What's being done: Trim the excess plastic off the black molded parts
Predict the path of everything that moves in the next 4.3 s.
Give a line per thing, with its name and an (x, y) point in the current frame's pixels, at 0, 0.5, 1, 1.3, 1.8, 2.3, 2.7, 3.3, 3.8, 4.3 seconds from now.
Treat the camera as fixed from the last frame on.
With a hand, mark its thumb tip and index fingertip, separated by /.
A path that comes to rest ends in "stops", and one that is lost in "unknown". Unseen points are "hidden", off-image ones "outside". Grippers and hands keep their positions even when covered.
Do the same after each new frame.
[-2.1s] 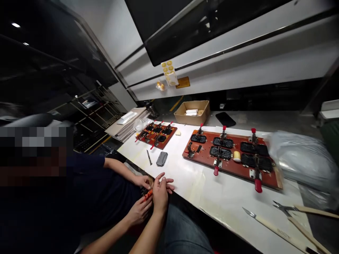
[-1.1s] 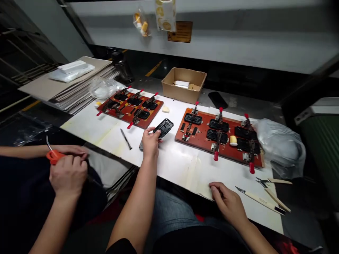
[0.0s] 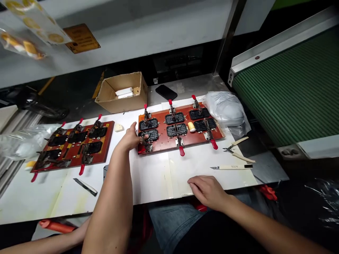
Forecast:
black molded plastic cover: (177, 130) (177, 130) (177, 130) (177, 130) (177, 130) (175, 129) (155, 189) (200, 196) (195, 200) (192, 199)
cream-handled cutting nippers: (235, 149) (235, 149) (235, 149) (235, 149) (235, 149) (235, 149) (235, 149) (234, 149) (222, 205) (216, 205)
red-handled toggle clamp: (145, 144) (151, 146) (152, 148) (149, 149) (148, 147) (150, 149) (149, 146) stops
left hand: (148, 134)/(135, 122) (149, 155)/(147, 164) (154, 155)/(152, 163) (150, 157)/(151, 164) (147, 159)/(150, 165) (143, 163)/(145, 168) (155, 206)/(149, 178) (212, 204)/(195, 173) (204, 215)/(184, 178) (203, 213)/(184, 181)
right hand: (192, 183)/(188, 184) (196, 186)/(192, 187) (195, 176)/(190, 170) (184, 154)/(181, 151) (179, 147)/(179, 146) (165, 129)/(167, 127) (159, 209)/(153, 205) (240, 154)/(235, 141) (231, 220)/(217, 197) (222, 216)/(216, 197)

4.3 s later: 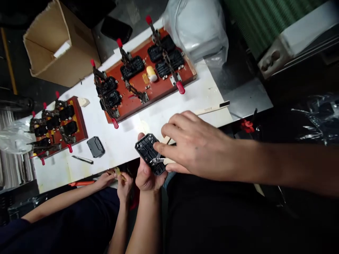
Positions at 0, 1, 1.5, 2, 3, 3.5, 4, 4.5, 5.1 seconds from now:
black molded plastic cover: (152, 155) (131, 153) (81, 141) outside (171, 156) (174, 155) (172, 156) (171, 172) (163, 160)
cream-handled cutting nippers: (169, 155) (195, 100) stops
cream-handled craft knife: (211, 109) (199, 120) (179, 129) (164, 148) (183, 160) (189, 159) (183, 161) (178, 136) (176, 154)
left hand: (149, 165)/(144, 141) (133, 159)/(116, 137) unknown
right hand: (167, 163)/(163, 149) (195, 122)/(189, 118) (177, 135)/(161, 130) (161, 152)/(139, 146) (186, 160)/(176, 155) (192, 159)/(182, 155) (184, 162)/(175, 157) (173, 143)/(170, 139) (161, 167)/(165, 162)

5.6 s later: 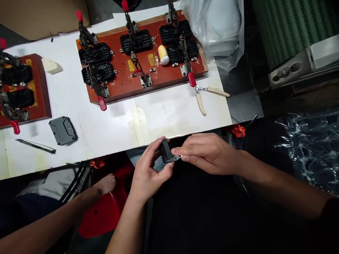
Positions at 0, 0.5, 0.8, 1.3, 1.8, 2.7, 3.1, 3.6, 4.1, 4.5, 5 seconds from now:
black molded plastic cover: (166, 153) (172, 151) (177, 156) (150, 166) (129, 136) (158, 130) (161, 128) (158, 125) (161, 128) (158, 125) (163, 127)
cream-handled craft knife: (181, 157) (187, 155) (185, 128) (172, 105) (180, 103) stops
small yellow and white cylinder: (163, 55) (163, 55) (163, 55) (163, 55) (163, 55) (169, 135) (170, 132) (161, 110) (170, 123) (168, 125) (172, 133)
left hand: (172, 164)/(164, 139) (178, 161)/(174, 136) (181, 169)/(178, 141) (161, 173)/(148, 147) (125, 134)/(118, 122) (164, 140)/(155, 117) (167, 138)/(158, 117) stops
right hand: (185, 159)/(172, 154) (193, 156)/(182, 150) (190, 132)/(180, 127) (164, 111)/(163, 104) (147, 98)/(149, 99) (165, 134)/(157, 130) (163, 129)/(163, 127) (158, 121)/(162, 119) (161, 125)/(165, 121) (163, 128)/(165, 125) (170, 129)/(166, 127)

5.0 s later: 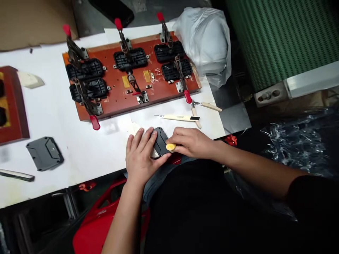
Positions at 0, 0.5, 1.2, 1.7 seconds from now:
black molded plastic cover: (160, 142) (160, 139) (156, 143) (155, 145)
small yellow and white cylinder: (171, 147) (160, 128) (170, 142) hidden
left hand: (167, 151)/(156, 130) (167, 151)/(155, 130) (166, 154)/(153, 132) (163, 155)/(150, 133)
right hand: (169, 144)/(164, 142) (166, 135)/(161, 132) (171, 144)/(163, 139) (138, 57)/(144, 49)

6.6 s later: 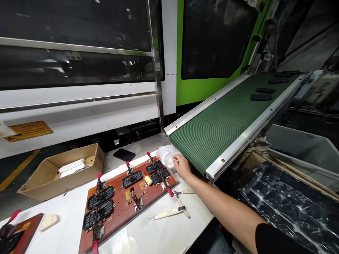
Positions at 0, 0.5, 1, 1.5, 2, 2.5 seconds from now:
small clear plastic bag: (171, 159) (175, 162) outside outside outside outside
right hand: (174, 159)/(171, 159) (178, 164)/(178, 164) outside outside outside (168, 248)/(170, 246)

